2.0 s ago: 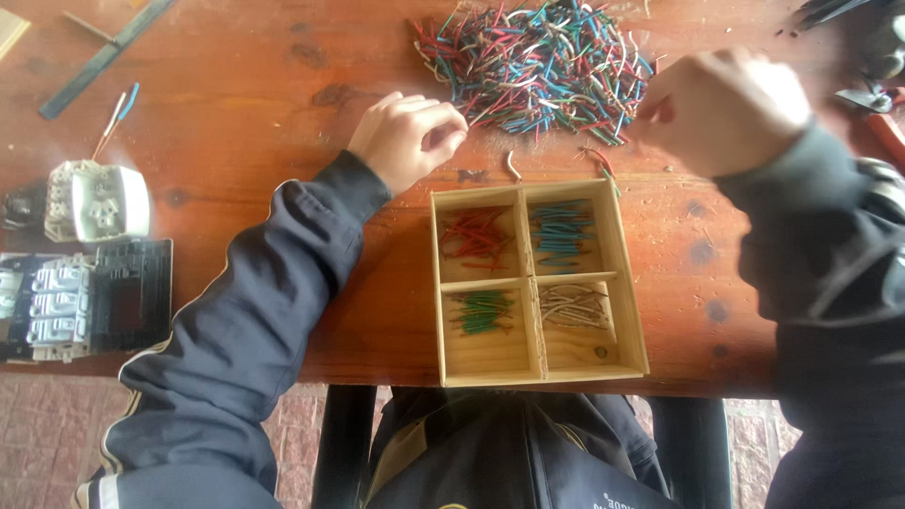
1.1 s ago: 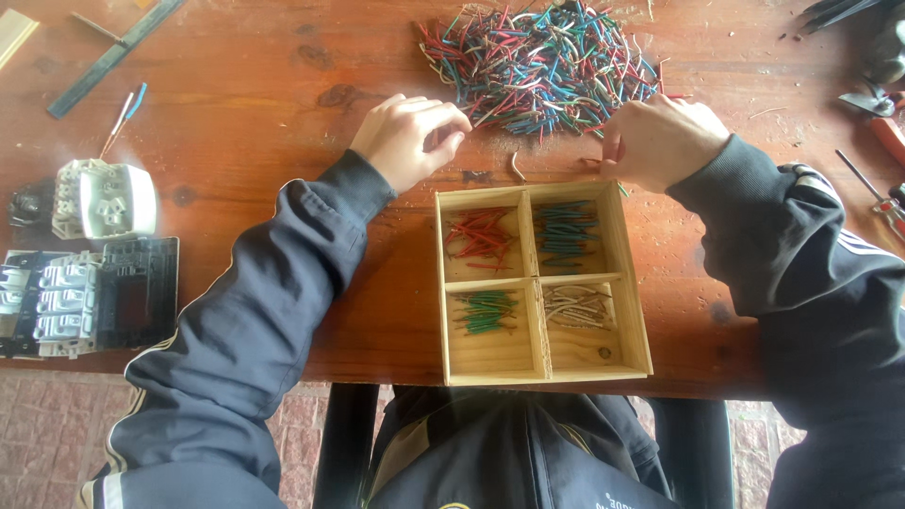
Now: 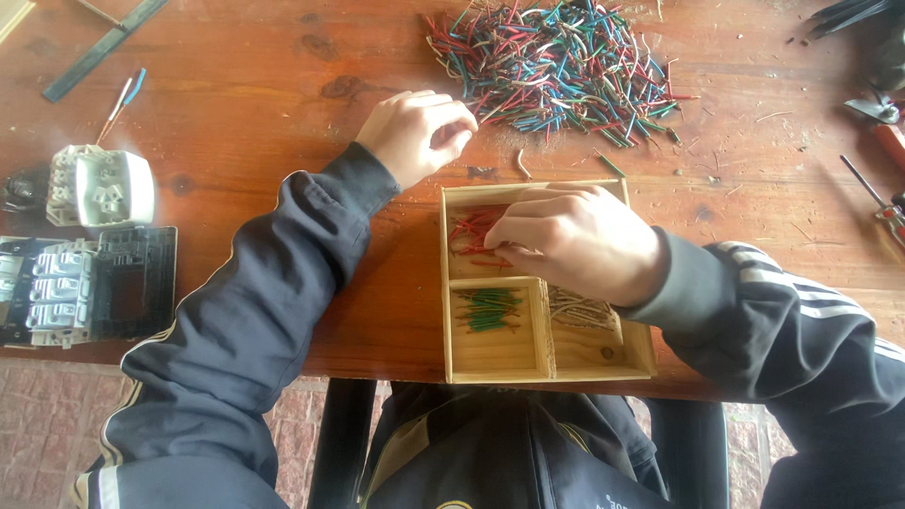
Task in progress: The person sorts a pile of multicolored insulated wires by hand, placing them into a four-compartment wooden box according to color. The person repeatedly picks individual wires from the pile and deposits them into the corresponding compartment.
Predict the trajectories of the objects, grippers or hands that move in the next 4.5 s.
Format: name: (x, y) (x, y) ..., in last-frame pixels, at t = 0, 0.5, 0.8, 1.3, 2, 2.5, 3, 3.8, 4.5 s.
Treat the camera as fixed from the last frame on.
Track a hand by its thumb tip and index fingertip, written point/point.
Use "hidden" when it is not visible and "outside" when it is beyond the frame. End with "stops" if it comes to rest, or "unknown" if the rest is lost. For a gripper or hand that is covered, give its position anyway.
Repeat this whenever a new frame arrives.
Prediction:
green wire piece: (611, 165) (611, 165) (609, 162) (608, 159) hidden hidden hidden (492, 335) (492, 335)
left hand: (462, 130)/(465, 133) (463, 133)/(465, 135) (461, 133)/(462, 137) (466, 133)/(464, 136) (465, 137)/(464, 140) (466, 138)/(461, 141) (467, 138)/(462, 140) (484, 153)/(494, 121) (476, 145)/(480, 129)
right hand: (502, 245)/(492, 242) (500, 247)/(489, 240) (579, 169)/(558, 151) (612, 164)/(616, 169) (557, 230)/(547, 233) (490, 298)/(506, 299) (489, 318)/(514, 333) (600, 79)/(610, 102) (586, 92)/(606, 118)

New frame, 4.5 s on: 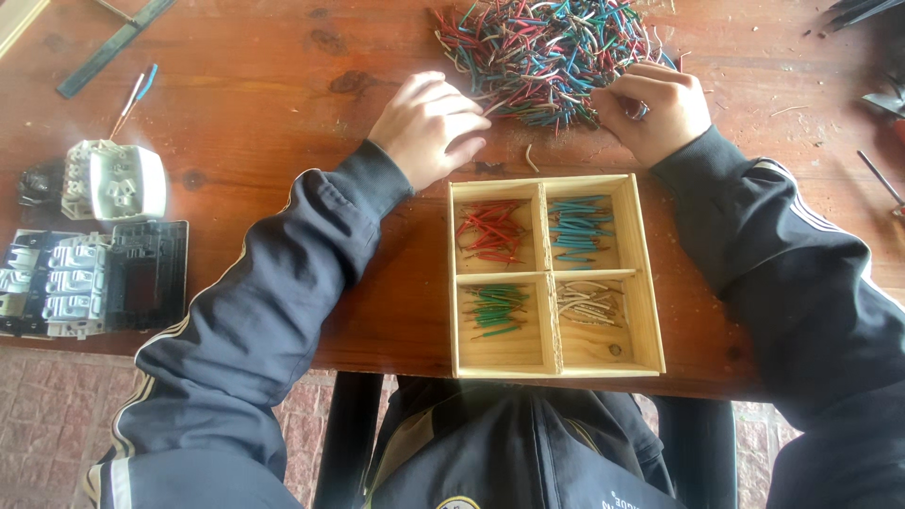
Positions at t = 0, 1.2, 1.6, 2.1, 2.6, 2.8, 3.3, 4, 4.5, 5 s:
white wire piece: (493, 109) (519, 126) (523, 128) (543, 229) (559, 309) (561, 308) hidden hidden hidden hidden
left hand: (483, 141)/(487, 125) (500, 114)/(505, 113) (512, 139)/(519, 114) (516, 163)/(520, 135) (477, 128)/(489, 111) (472, 132)/(473, 121) (492, 164)/(507, 112) (485, 156)/(487, 139) (464, 141)/(488, 107) (466, 144)/(481, 132)
right hand: (594, 87)/(614, 113) (532, 146)/(535, 130) (536, 136)/(535, 135) (595, 170)/(596, 179) (602, 323)/(615, 329) (599, 321)/(613, 336) (655, 117)/(661, 121) (581, 126)/(584, 124) (575, 122)/(575, 117) (596, 104)/(601, 112)

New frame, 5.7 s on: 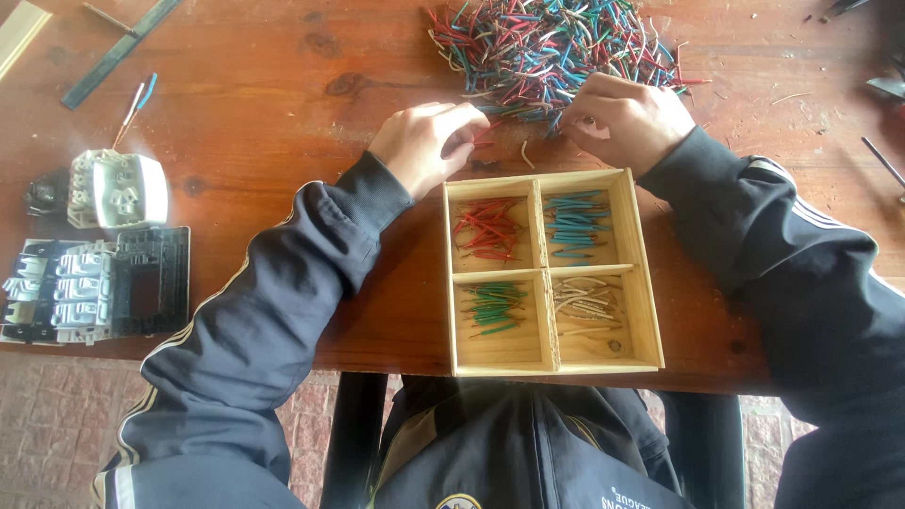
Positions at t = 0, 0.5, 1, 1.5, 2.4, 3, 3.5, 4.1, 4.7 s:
blue wire piece: (554, 131) (555, 132) (564, 169) (575, 214) (564, 243) hidden hidden hidden hidden
red wire piece: (482, 144) (482, 144) (482, 144) (482, 144) (482, 154) (481, 162) (496, 226) hidden hidden
red wire piece: hidden hidden (489, 128) (489, 128) (489, 128) hidden hidden (494, 128) (474, 213)
left hand: (466, 144)/(481, 125) (467, 143)/(481, 127) (472, 149)/(478, 129) (458, 146)/(482, 112) (457, 145)/(483, 112) (475, 146)/(471, 101) (484, 207)/(489, 216) (478, 146)/(487, 131) (469, 175)/(465, 181)
right hand: (567, 120)/(572, 125) (572, 133)/(562, 131) (596, 125)/(578, 121) (590, 209)/(584, 211) (589, 236)/(584, 237) (556, 144)/(551, 129) (562, 137)/(572, 152) (596, 81)/(596, 90) (611, 105)/(610, 115)

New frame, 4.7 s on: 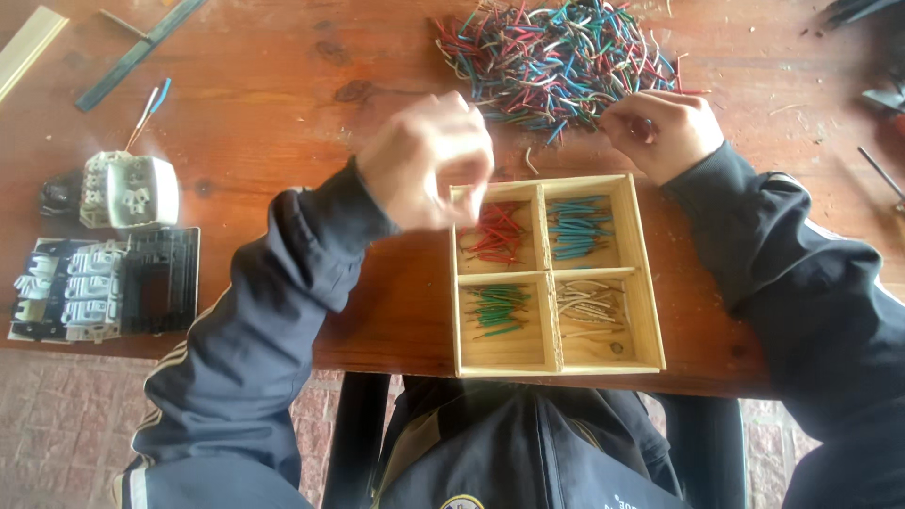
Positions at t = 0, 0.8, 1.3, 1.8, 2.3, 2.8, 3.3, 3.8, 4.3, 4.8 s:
blue wire piece: (556, 133) (556, 133) (560, 142) (591, 145) (569, 205) hidden hidden hidden hidden hidden
left hand: (474, 180)/(470, 186) (480, 113)/(465, 116) (500, 140)/(486, 140) (496, 137)/(490, 134) (491, 138)/(489, 134) stops
right hand: (611, 115)/(610, 124) (594, 127)/(590, 123) (566, 141)/(564, 135) (595, 134)/(600, 134) (565, 198)/(584, 195) (654, 85)/(654, 98) (630, 131)/(629, 133) (640, 145)/(641, 141) (652, 131)/(653, 142) (658, 129)/(651, 128)

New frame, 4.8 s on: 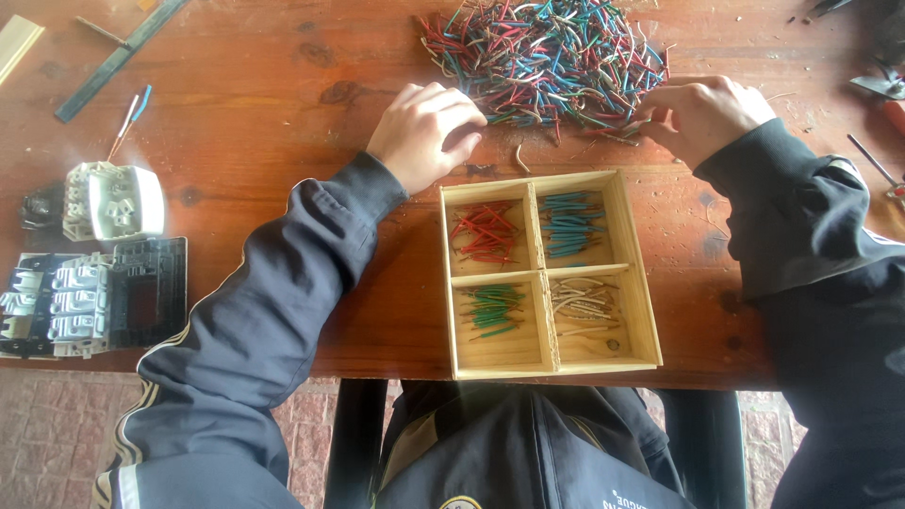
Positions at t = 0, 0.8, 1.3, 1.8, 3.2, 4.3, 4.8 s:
green wire piece: (626, 133) (642, 112) (498, 290) (478, 311) hidden hidden hidden
green wire piece: hidden hidden hidden hidden hidden (496, 121) (522, 160)
left hand: (477, 133)/(479, 127) (475, 133)/(479, 125) (472, 128)/(477, 133) (473, 119)/(479, 121) (484, 117)/(482, 112) (478, 119)/(474, 120) (504, 168)/(506, 163)
right hand: (648, 122)/(641, 121) (659, 116)/(651, 114) (524, 289)/(506, 276) (501, 289)/(521, 313) (588, 188)/(589, 199) (574, 140)/(573, 135) (529, 159)/(536, 166)

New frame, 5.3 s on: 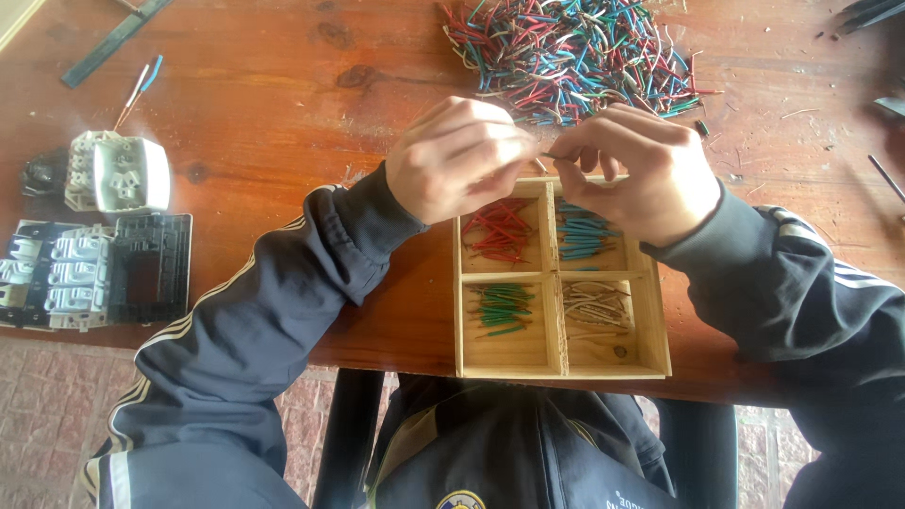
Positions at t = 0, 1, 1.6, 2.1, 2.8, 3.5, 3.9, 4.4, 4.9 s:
green wire piece: (552, 156) (501, 302) hidden hidden hidden hidden hidden hidden hidden
green wire piece: hidden (502, 123) (502, 123) (531, 127) (544, 158) (549, 151) (547, 149) (547, 146) (550, 136)
left hand: (521, 152)/(532, 144) (488, 129)/(480, 115) (463, 119)/(491, 84) (508, 126)/(481, 84) (534, 160)/(534, 147) (537, 156)/(521, 150) (536, 155)/(526, 155) (533, 153)/(526, 156) (530, 138)/(522, 136)
right hand: (564, 152)/(556, 159) (522, 299)/(526, 303) (524, 278)/(539, 282) (563, 153)/(556, 128) (564, 159)/(569, 171) (577, 138)/(577, 158) (590, 128)/(582, 161) (589, 123)/(590, 156) (570, 142)/(571, 138)

